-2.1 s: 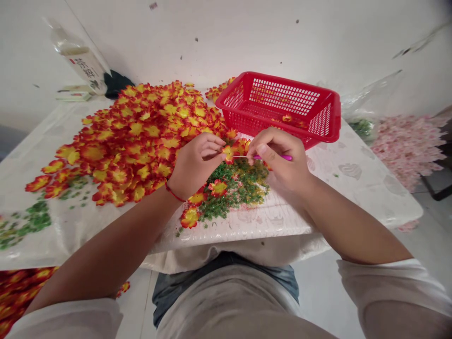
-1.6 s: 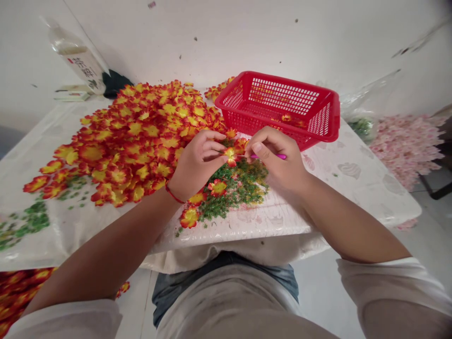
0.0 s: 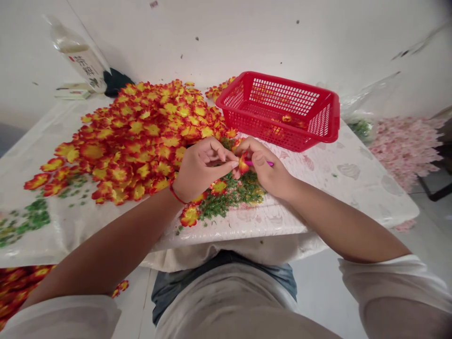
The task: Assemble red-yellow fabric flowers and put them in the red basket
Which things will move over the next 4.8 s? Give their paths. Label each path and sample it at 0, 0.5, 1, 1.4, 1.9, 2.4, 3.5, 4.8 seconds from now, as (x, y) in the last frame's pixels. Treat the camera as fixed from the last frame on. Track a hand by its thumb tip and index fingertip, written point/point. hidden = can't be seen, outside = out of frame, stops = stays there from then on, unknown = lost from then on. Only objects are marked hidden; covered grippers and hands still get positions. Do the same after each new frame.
pink-handled needle tool: (256, 164) (268, 149) (273, 160) (267, 159) (267, 158) (258, 161) (269, 147) (269, 155)
red-yellow fabric flower: (243, 165) (249, 150) (256, 162) (251, 162) (252, 162) (241, 163) (252, 147) (255, 156)
red-yellow fabric petal layer: (218, 187) (219, 183) (223, 160) (228, 155) (228, 155) (238, 163) hidden hidden
left hand: (247, 163)/(222, 162) (225, 180)/(230, 179) (230, 154)/(224, 151) (230, 153)/(223, 146) (221, 146)/(220, 142) (239, 164)/(221, 156) (240, 181)/(238, 182) (232, 158)/(229, 153)
right hand: (254, 152)/(239, 162) (266, 130)/(250, 148) (270, 143)/(248, 161) (258, 146)/(245, 164) (262, 141)/(244, 160) (258, 149)/(244, 152) (266, 129)/(249, 146) (264, 135)/(247, 158)

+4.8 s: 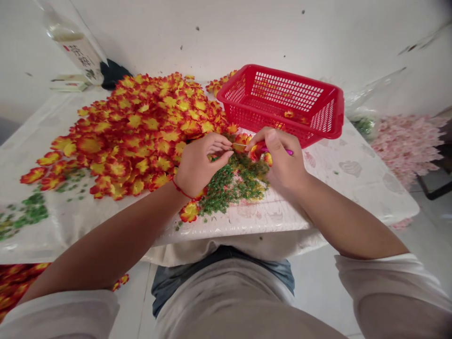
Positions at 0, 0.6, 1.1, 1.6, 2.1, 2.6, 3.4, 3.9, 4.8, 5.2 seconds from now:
pink-handled needle tool: (271, 150) (273, 153) (276, 152) (274, 151) (263, 151) (253, 144) (254, 145) (307, 100) (293, 111) (274, 139)
red-yellow fabric flower: (257, 152) (259, 156) (261, 156) (258, 157) (247, 157) (239, 146) (240, 148) (294, 97) hidden hidden
left hand: (233, 154)/(230, 148) (235, 154)/(234, 151) (238, 153)/(236, 150) (239, 157)/(238, 158) (234, 156)/(237, 160) (230, 149)/(232, 152) (231, 154)/(231, 158) (222, 143)/(225, 135) (232, 160)/(230, 162) (229, 146)/(228, 148)
right hand: (267, 129)/(249, 153) (269, 130)/(248, 159) (272, 130)/(252, 157) (270, 128)/(250, 161) (248, 141)/(249, 152) (249, 142)/(254, 147) (242, 146)/(248, 152) (296, 96)/(293, 95) (280, 113)/(272, 113) (252, 141)/(258, 139)

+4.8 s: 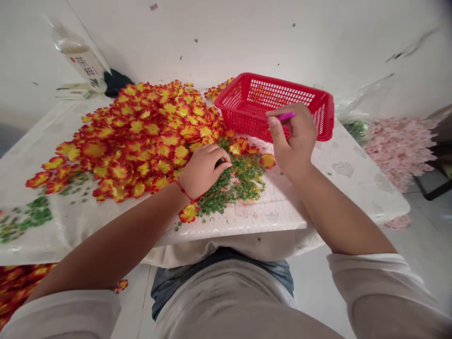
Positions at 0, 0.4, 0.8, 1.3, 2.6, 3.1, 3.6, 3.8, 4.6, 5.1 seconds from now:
pink-handled needle tool: (284, 117) (266, 142) (266, 153) (266, 153) (264, 145) (263, 147) (267, 146) (271, 148) (262, 154) (255, 155)
red-yellow fabric flower: hidden hidden hidden hidden hidden hidden (209, 151) (209, 153) (231, 150) (237, 157)
left hand: (230, 163)/(228, 165) (226, 150)/(226, 151) (230, 152)/(225, 151) (231, 151)/(224, 153) (226, 154)/(226, 148) (228, 152)/(228, 142) (219, 144)/(227, 142) (223, 148)/(224, 142) (231, 153)/(226, 146) (238, 158)/(237, 154)
right hand: (272, 118)/(265, 119) (247, 145)/(253, 142) (245, 153)/(252, 151) (245, 155)/(251, 151) (263, 127)/(256, 139) (259, 130)/(254, 143) (263, 128)/(259, 143) (266, 132)/(261, 144) (252, 143)/(249, 150) (243, 147)/(235, 150)

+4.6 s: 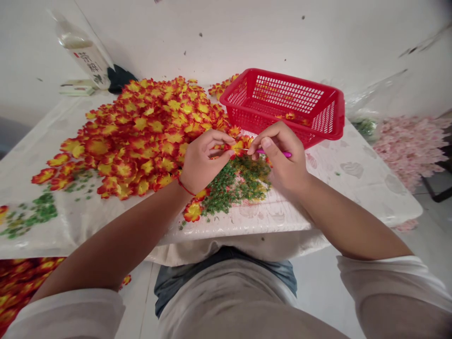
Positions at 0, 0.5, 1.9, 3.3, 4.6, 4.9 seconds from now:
red-yellow fabric flower: (237, 148) (244, 155) (259, 152) (246, 154) (262, 156) (259, 157)
left hand: (237, 151)/(232, 144) (244, 156)/(243, 153) (232, 150)/(233, 147) (239, 152)/(230, 146) (238, 158)/(231, 150) (243, 160)/(234, 151)
right hand: (260, 141)/(256, 148) (250, 145)/(241, 148) (269, 136)/(261, 146) (251, 141)/(244, 143) (266, 132)/(261, 142) (264, 135)/(259, 140)

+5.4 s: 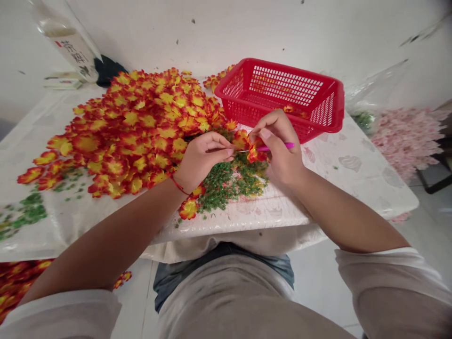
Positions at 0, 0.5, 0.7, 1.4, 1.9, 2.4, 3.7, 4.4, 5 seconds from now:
pink-handled needle tool: (270, 148) (270, 147) (271, 147) (272, 145) (261, 147) (257, 144) (254, 146) stops
red-yellow fabric flower: (255, 153) (255, 152) (255, 152) (257, 151) (249, 154) (240, 142) (236, 146) stops
left hand: (237, 153)/(227, 148) (236, 150)/(228, 146) (235, 154)/(229, 146) (233, 151)/(229, 144) (246, 159)/(231, 148) (233, 150)/(227, 144) (230, 151)/(221, 155) (237, 149)/(222, 141) (233, 151)/(221, 141)
right hand: (260, 129)/(257, 134) (260, 128)/(257, 135) (259, 129)/(257, 135) (261, 125)/(260, 133) (251, 127)/(251, 139) (245, 132)/(254, 141) (235, 149)/(246, 152) (239, 153)/(249, 149) (237, 152)/(251, 155)

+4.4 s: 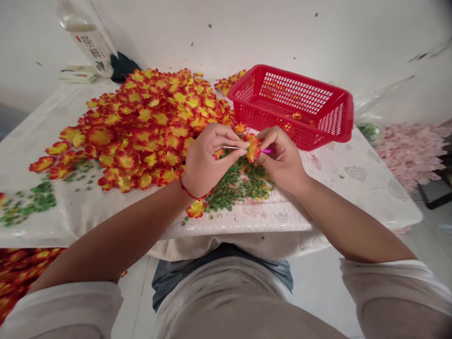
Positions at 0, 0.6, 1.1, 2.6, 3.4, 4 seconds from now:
red-yellow fabric flower: (252, 149) (251, 149) (252, 155) (308, 102) stops
left hand: (249, 151)/(235, 142) (245, 153)/(235, 143) (244, 157)/(238, 156) (230, 150)/(230, 153) (233, 139)/(232, 148) (233, 133)/(228, 148)
right hand: (252, 155)/(261, 152) (250, 154)/(262, 158) (248, 160)/(260, 163) (249, 141)/(249, 141) (248, 160)/(247, 154) (257, 155)/(254, 151)

